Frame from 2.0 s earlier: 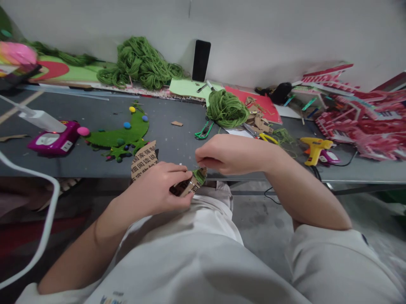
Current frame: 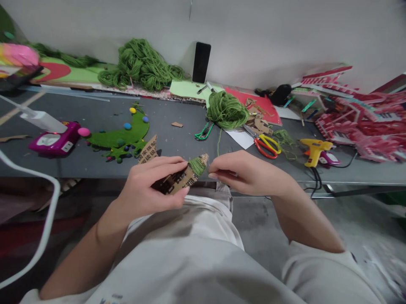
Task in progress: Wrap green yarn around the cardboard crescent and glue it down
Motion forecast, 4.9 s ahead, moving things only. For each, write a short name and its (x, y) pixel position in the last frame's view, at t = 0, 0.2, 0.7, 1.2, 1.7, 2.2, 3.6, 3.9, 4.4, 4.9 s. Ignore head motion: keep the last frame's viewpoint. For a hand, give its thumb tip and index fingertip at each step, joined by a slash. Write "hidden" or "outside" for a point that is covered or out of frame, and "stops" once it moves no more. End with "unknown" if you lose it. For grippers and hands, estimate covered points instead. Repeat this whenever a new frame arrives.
printed cardboard crescent: (173, 182) (175, 186) (178, 199) (179, 194) (177, 183) (174, 179) (180, 193) (178, 184) (173, 179) (175, 188)
left hand: (183, 185)/(187, 167) (184, 193)/(191, 173) (187, 205)/(196, 188) (188, 197)/(194, 184) (187, 186)/(190, 172) (184, 181)/(187, 166) (188, 196)/(199, 186) (187, 185)/(192, 172) (186, 180)/(187, 163) (185, 193)/(193, 174)
right hand: (214, 177)/(217, 182) (212, 180)/(211, 184) (200, 176)/(209, 177) (205, 172)/(211, 175) (212, 169)/(214, 174) (218, 175)/(219, 180) (202, 165)/(203, 172) (205, 161)/(206, 165) (214, 173)/(216, 178) (205, 173)/(207, 176)

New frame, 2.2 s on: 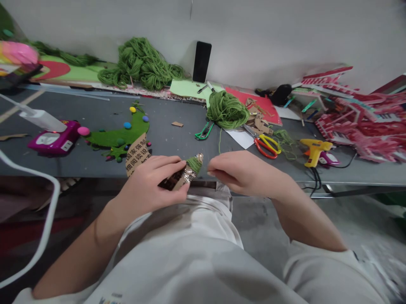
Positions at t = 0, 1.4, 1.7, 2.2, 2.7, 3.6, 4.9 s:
printed cardboard crescent: (174, 179) (180, 193) (179, 184) (173, 179) (175, 188) (177, 181) (179, 188)
left hand: (184, 181)/(187, 166) (188, 196)/(199, 186) (188, 185)/(192, 172) (187, 180)/(188, 163) (185, 193)/(193, 174) (188, 183)/(190, 172) (189, 192)/(192, 183)
right hand: (218, 175)/(220, 180) (202, 165)/(203, 172) (206, 161)/(206, 165) (214, 173)/(216, 179) (205, 173)/(207, 176) (205, 170)/(205, 173) (207, 169)/(208, 175)

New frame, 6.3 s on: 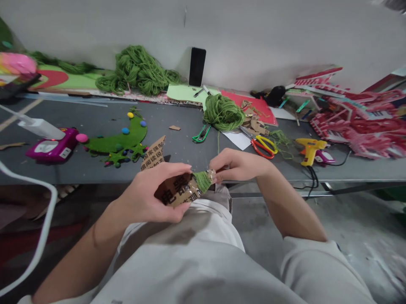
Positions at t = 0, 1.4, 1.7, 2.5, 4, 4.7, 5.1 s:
printed cardboard crescent: (174, 189) (175, 184) (175, 183) (174, 191) (177, 180) (175, 186) (179, 194)
left hand: (182, 201)/(188, 168) (185, 187)/(185, 180) (185, 185)/(185, 175) (184, 197)/(188, 182) (188, 181)/(188, 174) (188, 190)/(189, 175) (190, 201)/(195, 191)
right hand: (212, 182)/(213, 186) (213, 174)/(216, 179) (216, 177)/(219, 182) (207, 182)/(210, 185) (212, 174)/(213, 179) (209, 178)/(209, 184) (202, 173)/(204, 175)

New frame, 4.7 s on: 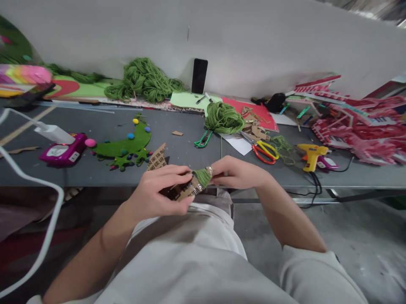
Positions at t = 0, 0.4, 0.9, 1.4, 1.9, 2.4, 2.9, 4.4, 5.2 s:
printed cardboard crescent: (178, 190) (181, 199) (183, 182) (177, 178) (178, 190) (181, 188) (178, 180) (181, 194) (178, 178)
small bundle of green yarn: (224, 118) (224, 118) (224, 118) (224, 118) (224, 118) (224, 118) (224, 118) (220, 124) (221, 128)
left hand: (190, 194)/(191, 180) (192, 205)/(197, 195) (192, 184)/(193, 184) (188, 179)/(187, 168) (189, 194)/(194, 182) (188, 191)/(190, 186) (187, 182)/(189, 177) (191, 200)/(197, 186) (189, 180)/(187, 170)
right hand: (211, 182)/(210, 189) (204, 178)/(206, 180) (208, 167)/(212, 173) (213, 176)/(214, 181) (203, 173)/(200, 175) (208, 164)/(206, 170) (211, 168)/(209, 175) (203, 178)/(200, 176) (210, 165)/(203, 166)

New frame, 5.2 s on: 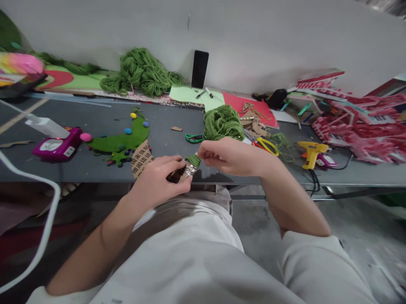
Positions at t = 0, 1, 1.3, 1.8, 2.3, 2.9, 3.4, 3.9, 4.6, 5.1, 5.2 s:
printed cardboard crescent: (177, 175) (172, 176) (176, 183) (183, 185) (178, 175) (174, 175) (180, 186) (182, 184) (179, 175) (175, 175) (175, 177)
small bundle of green yarn: (223, 123) (223, 127) (224, 126) (223, 125) (223, 129) (223, 131) (222, 129) (221, 127) (221, 132) stops
left hand: (188, 176)/(187, 167) (184, 176)/(184, 164) (187, 188)/(190, 173) (190, 188)/(192, 183) (188, 176)/(186, 167) (186, 175)/(185, 163) (190, 190)/(195, 177) (190, 187)/(192, 182) (189, 177)/(189, 168) stops
right hand: (210, 161)/(203, 162) (206, 167)/(205, 171) (205, 170)/(205, 172) (205, 166)/(207, 169) (210, 164)/(210, 169) (205, 167)/(203, 170) (205, 170)/(201, 174) (212, 162)/(210, 169) (215, 164)/(215, 170) (208, 167)/(208, 171) (207, 167)/(207, 172)

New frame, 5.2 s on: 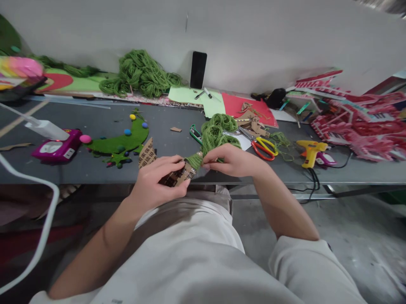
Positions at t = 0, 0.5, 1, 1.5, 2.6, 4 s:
printed cardboard crescent: (174, 177) (175, 184) (172, 186) (165, 181) stops
scissors with red and yellow handles: (259, 145) (259, 145) (259, 145) (259, 145) (268, 138) (246, 161)
left hand: (186, 178)/(186, 167) (185, 189)/(191, 176) (178, 196)/(182, 173) (169, 189)/(171, 171) stops
right hand: (206, 167)/(206, 172) (201, 165)/(199, 167) (201, 152)/(207, 150) (208, 149)/(209, 140) (268, 143)/(274, 141) (255, 163)/(259, 165)

